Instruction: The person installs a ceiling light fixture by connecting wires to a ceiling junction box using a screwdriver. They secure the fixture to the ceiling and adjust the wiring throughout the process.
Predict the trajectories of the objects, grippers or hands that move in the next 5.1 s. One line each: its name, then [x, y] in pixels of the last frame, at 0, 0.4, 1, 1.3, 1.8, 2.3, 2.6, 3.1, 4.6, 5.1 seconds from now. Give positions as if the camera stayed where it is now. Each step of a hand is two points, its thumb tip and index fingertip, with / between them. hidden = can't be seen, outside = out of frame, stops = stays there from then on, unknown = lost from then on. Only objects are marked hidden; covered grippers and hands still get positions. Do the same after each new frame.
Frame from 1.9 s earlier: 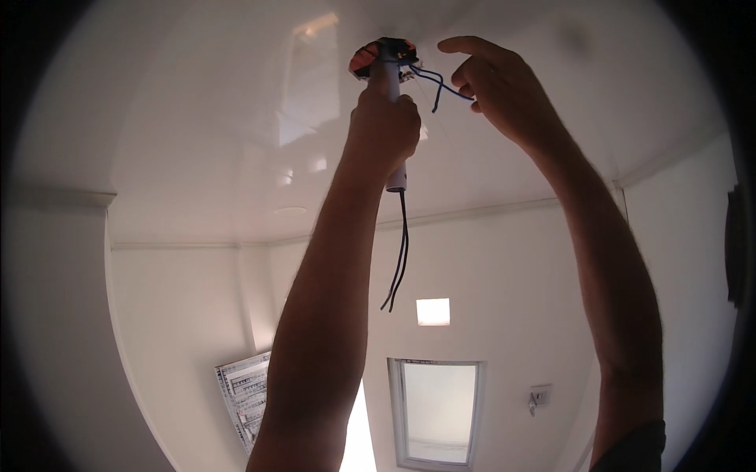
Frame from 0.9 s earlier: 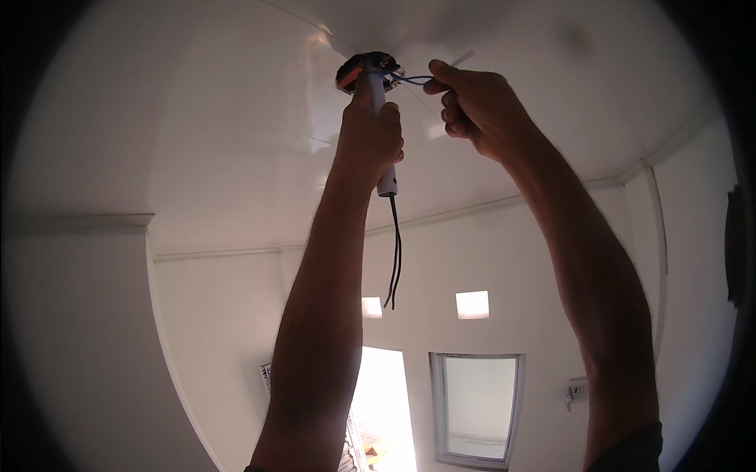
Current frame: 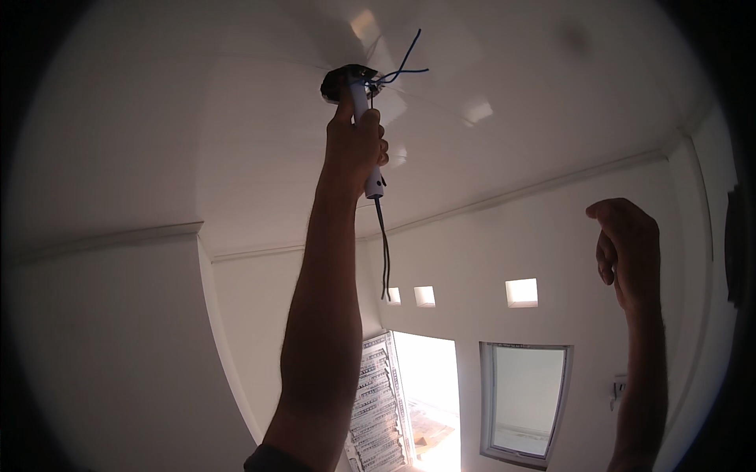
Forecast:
white fixture downrod with dangling leads: [366, 138] [370, 137] [366, 137] [371, 138] [385, 127] [402, 116] [402, 109] [405, 107] [403, 112] [398, 115]
twisted pair of blue wires: [399, 72] [399, 72] [399, 72] [399, 72] [399, 72] [392, 63] [382, 60] [380, 58] [378, 57] [373, 54]
single black wire: [374, 124] [377, 110] [367, 109] [363, 110] [366, 140] hidden hidden hidden [393, 126] [393, 126]
left hand: [375, 118]/[363, 91] [379, 113]/[365, 91] [373, 118]/[358, 93] [377, 120]/[364, 98] [373, 109]/[376, 97] [388, 107]/[380, 86] [393, 109]/[375, 87] [393, 105]/[373, 83] [374, 96]/[374, 74] [376, 99]/[366, 67]
right hand: [599, 204]/[589, 216] [570, 235]/[566, 244] [573, 238]/[569, 254] [567, 255]/[566, 269] [389, 94]/[384, 81] [402, 74]/[379, 71] [382, 66]/[366, 63] [389, 66]/[355, 72] [377, 65]/[370, 62] [362, 61]/[369, 57]

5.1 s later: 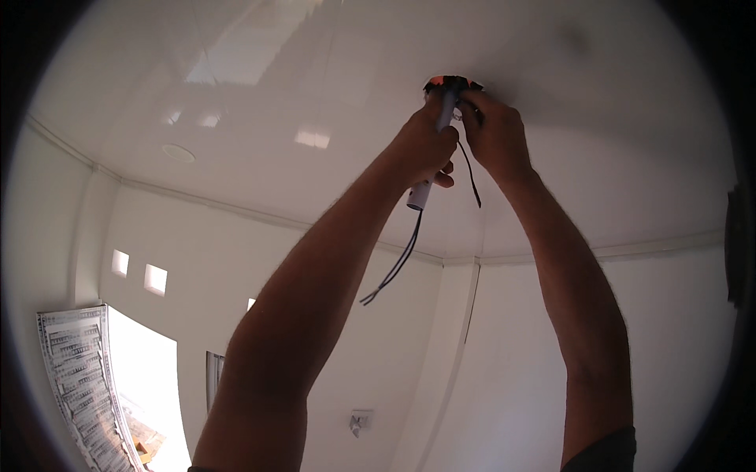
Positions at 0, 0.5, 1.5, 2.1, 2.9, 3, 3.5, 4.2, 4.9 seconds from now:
white fixture downrod with dangling leads: [433, 150] [438, 162] [434, 157] [435, 164] [412, 147] [408, 145] [399, 142] [405, 145] [406, 144]
twisted pair of blue wires: [463, 103] [464, 112] [463, 112] [473, 140] [451, 114] [450, 113] [451, 114] [458, 120] [461, 119]
left hand: [456, 137]/[450, 99] [457, 134]/[442, 110] [461, 135]/[447, 108] [466, 133]/[449, 103] [452, 118]/[433, 93] [450, 116]/[430, 91] [439, 115]/[429, 96] [445, 118]/[434, 89] [442, 123]/[439, 92]
right hand: [464, 102]/[460, 101] [460, 109]/[465, 117] [469, 109]/[473, 121] [472, 130]/[468, 135] [458, 123]/[442, 125] [457, 123]/[442, 125] [454, 124]/[440, 131] [461, 128]/[447, 126] [470, 131]/[458, 132]

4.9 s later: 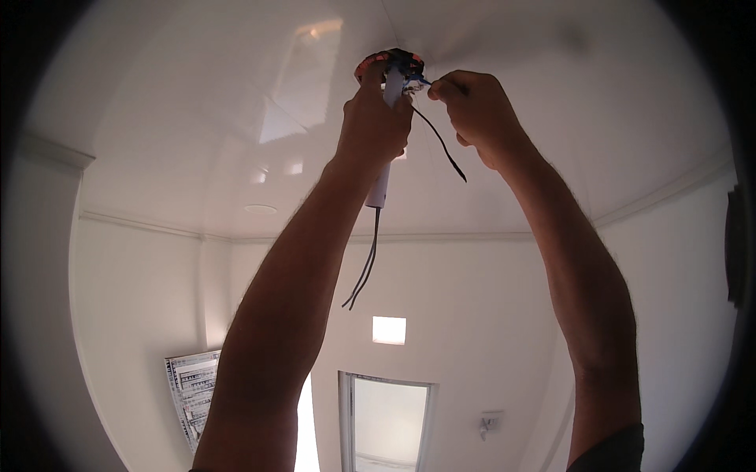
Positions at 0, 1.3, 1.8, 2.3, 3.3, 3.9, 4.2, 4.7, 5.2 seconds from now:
white fixture downrod with dangling leads: [385, 139] [388, 140] [383, 140] [384, 139] [391, 136] [391, 136] [391, 136] [391, 136] [407, 138]
twisted pair of blue wires: [426, 83] [421, 64] [426, 72] [426, 99] [448, 103] stops
left hand: [404, 101]/[388, 71] [411, 102]/[397, 76] [404, 100]/[387, 78] [408, 101]/[391, 82] [265, 394]/[256, 372] [341, 135]/[342, 130] [374, 119]/[374, 116] [399, 142]/[396, 137] [409, 90]/[407, 68]
right hand: [438, 90]/[432, 98] [433, 64]/[441, 67] [434, 72]/[432, 92] [432, 111]/[436, 137] outside outside [540, 386]/[536, 395] [475, 175]/[484, 151] [455, 164]/[449, 154]

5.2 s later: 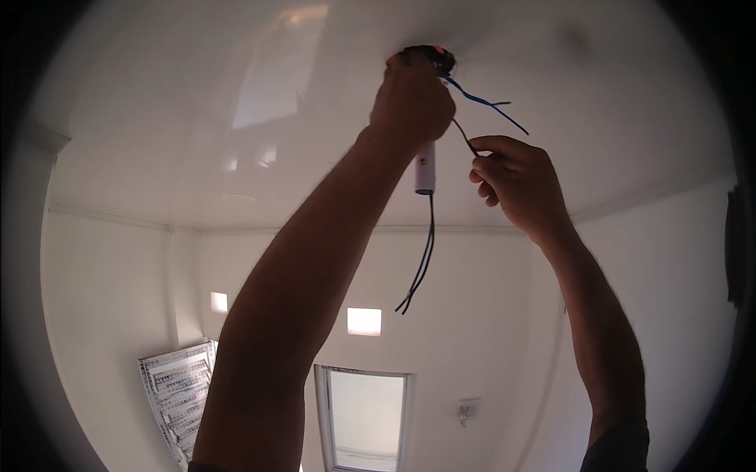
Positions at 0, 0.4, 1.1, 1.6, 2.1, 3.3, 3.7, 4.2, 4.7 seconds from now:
white fixture downrod with dangling leads: [426, 130] [399, 127] [396, 125] [383, 122] [390, 125] [377, 123] [373, 123] [393, 123] [375, 119]
single black wire: [469, 143] [454, 135] [449, 128] [442, 123] [442, 125] [446, 122] [430, 125] [420, 126] [430, 122]
left hand: [431, 82]/[430, 60] [410, 77]/[400, 76] [418, 74]/[418, 63] [418, 74]/[407, 74] [428, 55]/[422, 70] [421, 52]/[403, 59] [411, 67]/[403, 64] [439, 69]/[426, 73] [427, 64]/[411, 68]
right hand: [480, 159]/[471, 149] [462, 152]/[446, 147] [459, 158]/[442, 153] [440, 147]/[429, 169] [448, 144]/[420, 140] [449, 141]/[423, 135] [424, 149]/[406, 157] [421, 157]/[405, 172] [438, 125]/[418, 127]

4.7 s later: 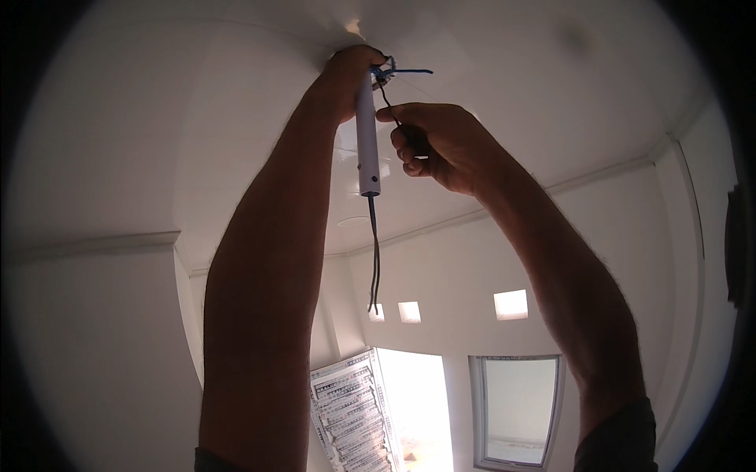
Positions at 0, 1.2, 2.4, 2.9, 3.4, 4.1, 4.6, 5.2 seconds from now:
white fixture downrod with dangling leads: [367, 132] [372, 132] [365, 135] [353, 127] [346, 137] [375, 130] [370, 130] [366, 128]
single black wire: [392, 114] [387, 113] [384, 118] [379, 105] [379, 103] [380, 101] hidden hidden
left hand: [379, 55]/[379, 64] [380, 54]/[374, 63] [383, 61]/[374, 69] [389, 56]/[372, 62] [373, 77]/[371, 87] [374, 56]/[376, 60] [370, 50]/[370, 61] [376, 53]/[376, 62]
right hand: [396, 114]/[385, 126] [385, 128]/[381, 134] [385, 124]/[378, 128] [380, 119]/[373, 122] [365, 111]/[360, 105] [378, 115]/[367, 112] [371, 117]/[359, 119] [368, 116]/[354, 122]

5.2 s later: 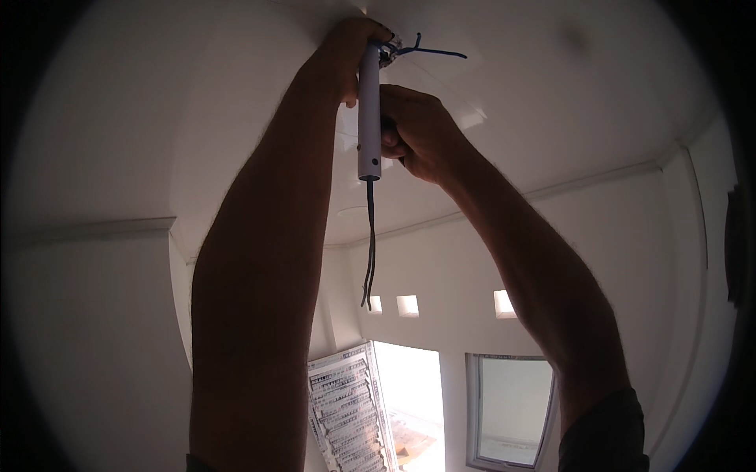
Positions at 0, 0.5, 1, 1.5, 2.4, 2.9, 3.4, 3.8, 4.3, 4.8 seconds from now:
white fixture downrod with dangling leads: [370, 112] [370, 112] [381, 115] [381, 115] [386, 111] [390, 115] [383, 117] [375, 119] [387, 114] [386, 103]
single black wire: hidden hidden [392, 80] hidden hidden hidden [396, 118] hidden hidden hidden
left hand: [384, 31]/[383, 41] [382, 35]/[384, 44] [393, 32]/[394, 39] [391, 31]/[391, 37] [388, 31]/[384, 41] [388, 33]/[390, 43] [392, 35]/[387, 42] [382, 39]/[381, 46] [388, 29]/[387, 41] [390, 83]/[341, 53]
right hand: [373, 97]/[357, 103] [378, 97]/[363, 97] [389, 99]/[373, 92] [389, 98]/[372, 95] [392, 95]/[374, 95] [396, 92]/[377, 87] [388, 100]/[377, 100] [380, 92]/[373, 94] [385, 94]/[374, 89] [382, 94]/[380, 89]

